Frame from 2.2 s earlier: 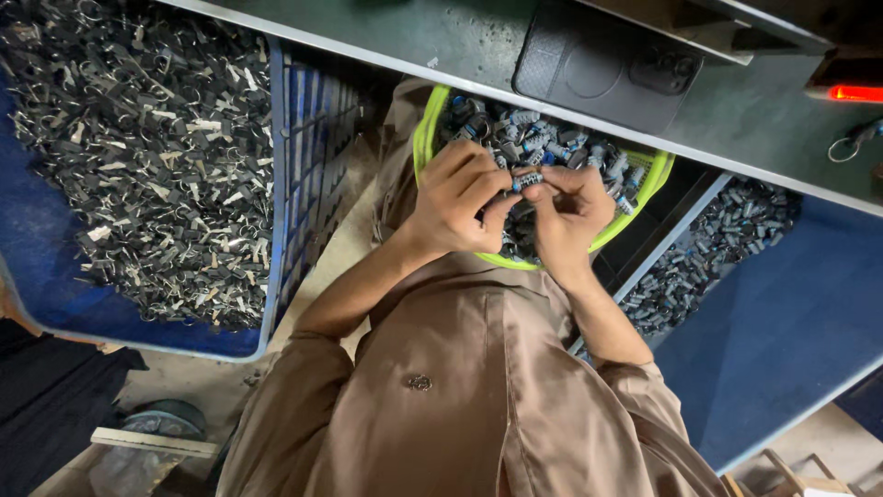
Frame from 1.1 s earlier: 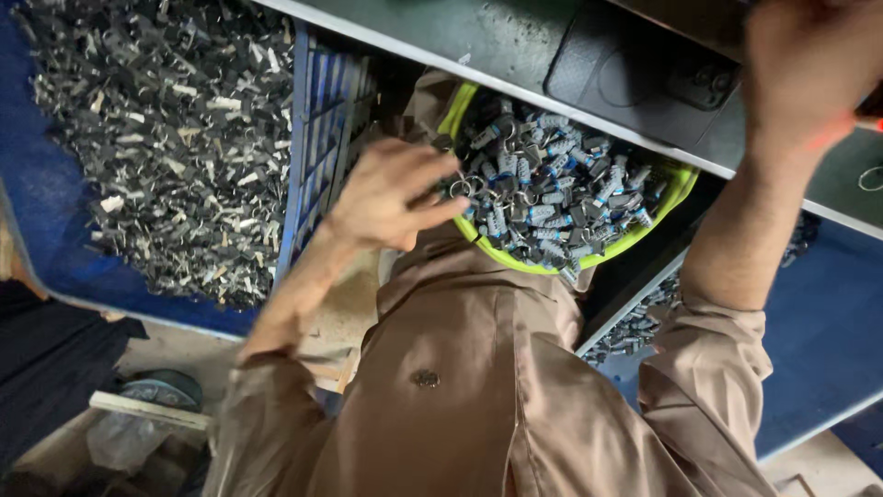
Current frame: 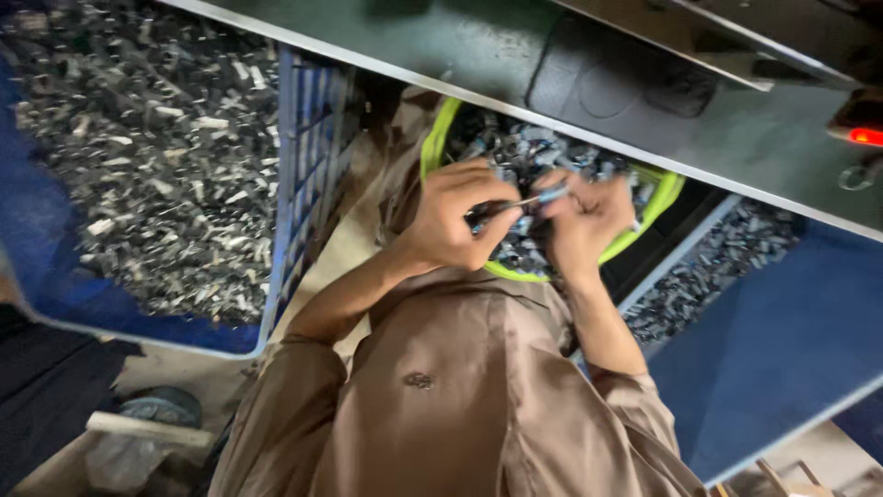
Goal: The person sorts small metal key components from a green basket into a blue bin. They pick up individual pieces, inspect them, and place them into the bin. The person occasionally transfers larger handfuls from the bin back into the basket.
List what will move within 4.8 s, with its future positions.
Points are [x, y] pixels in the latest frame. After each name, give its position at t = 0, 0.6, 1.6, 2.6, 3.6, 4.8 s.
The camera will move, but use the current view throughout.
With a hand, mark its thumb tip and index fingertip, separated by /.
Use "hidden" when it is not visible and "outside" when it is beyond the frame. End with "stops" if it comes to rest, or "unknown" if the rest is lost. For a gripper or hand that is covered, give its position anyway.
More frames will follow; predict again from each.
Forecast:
grey and blue key piece: hidden hidden hidden hidden [495, 214] [555, 198]
left hand: [510, 208]/[506, 200] [471, 159]/[463, 143] [517, 188]/[517, 177] [501, 212]/[509, 199] [512, 200]/[517, 201] [530, 203]/[531, 193]
right hand: [558, 182]/[577, 185] outside [538, 182]/[564, 169] [770, 8]/[791, 0] [622, 172]/[660, 181] [567, 192]/[576, 192]

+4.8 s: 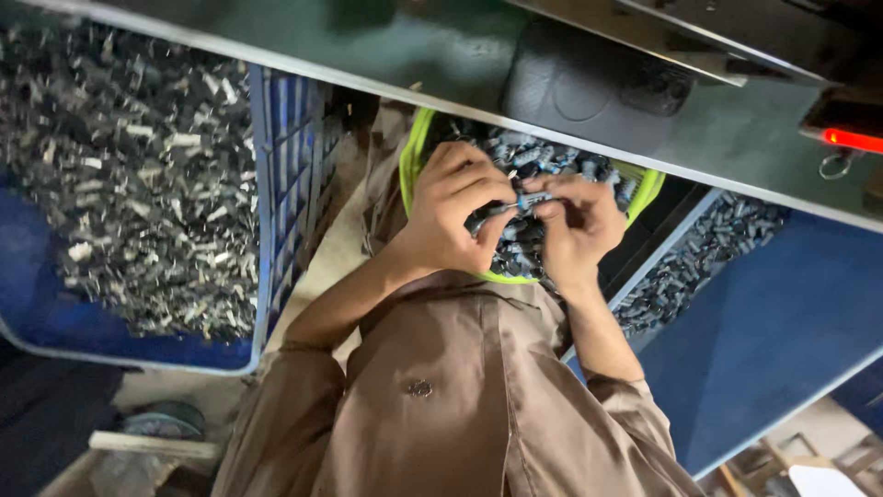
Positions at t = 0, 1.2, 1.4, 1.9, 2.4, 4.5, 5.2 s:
grey and blue key piece: hidden [490, 171] [491, 179] [540, 193] [694, 141] hidden hidden
grey and blue key piece: hidden hidden hidden hidden hidden [455, 193] [522, 196]
left hand: [506, 207]/[506, 199] [502, 180]/[488, 161] [499, 183]/[487, 164] [511, 211]/[514, 193] [511, 209]/[500, 191] [480, 207]/[458, 180] [494, 210]/[489, 185]
right hand: [544, 193]/[552, 193] [748, 15]/[776, 7] [537, 197]/[564, 172] [535, 199]/[564, 194] [680, 113]/[739, 133] outside [515, 198]/[538, 186]

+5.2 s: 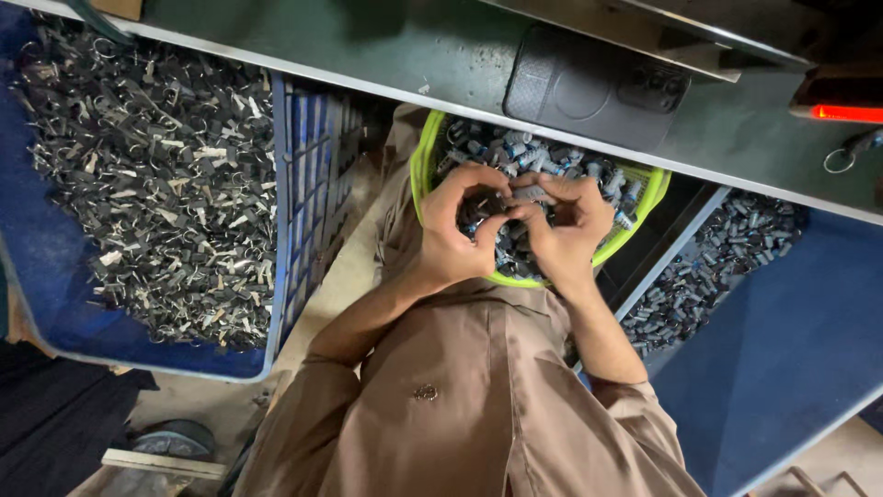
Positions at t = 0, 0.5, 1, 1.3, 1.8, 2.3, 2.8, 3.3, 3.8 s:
grey and blue key piece: [528, 196] [673, 107] hidden hidden hidden hidden hidden hidden hidden
grey and blue key piece: hidden hidden [488, 221] [511, 193] [540, 199] [615, 146] outside hidden hidden
grey and blue key piece: hidden hidden hidden hidden hidden hidden [478, 195] [514, 195] [560, 173]
left hand: [501, 210]/[495, 183] [486, 277]/[523, 247] [488, 219]/[475, 206] [490, 203]/[477, 196] [512, 210]/[521, 200] [497, 204]/[495, 195] [480, 213]/[457, 228] [498, 211]/[488, 182] [487, 213]/[508, 205]
right hand: [522, 200]/[544, 187] [680, 90]/[729, 100] [717, 40]/[727, 18] [519, 199]/[530, 176] [555, 197]/[568, 190] [614, 143]/[653, 153] outside [541, 189]/[545, 184] [555, 174]/[588, 168]

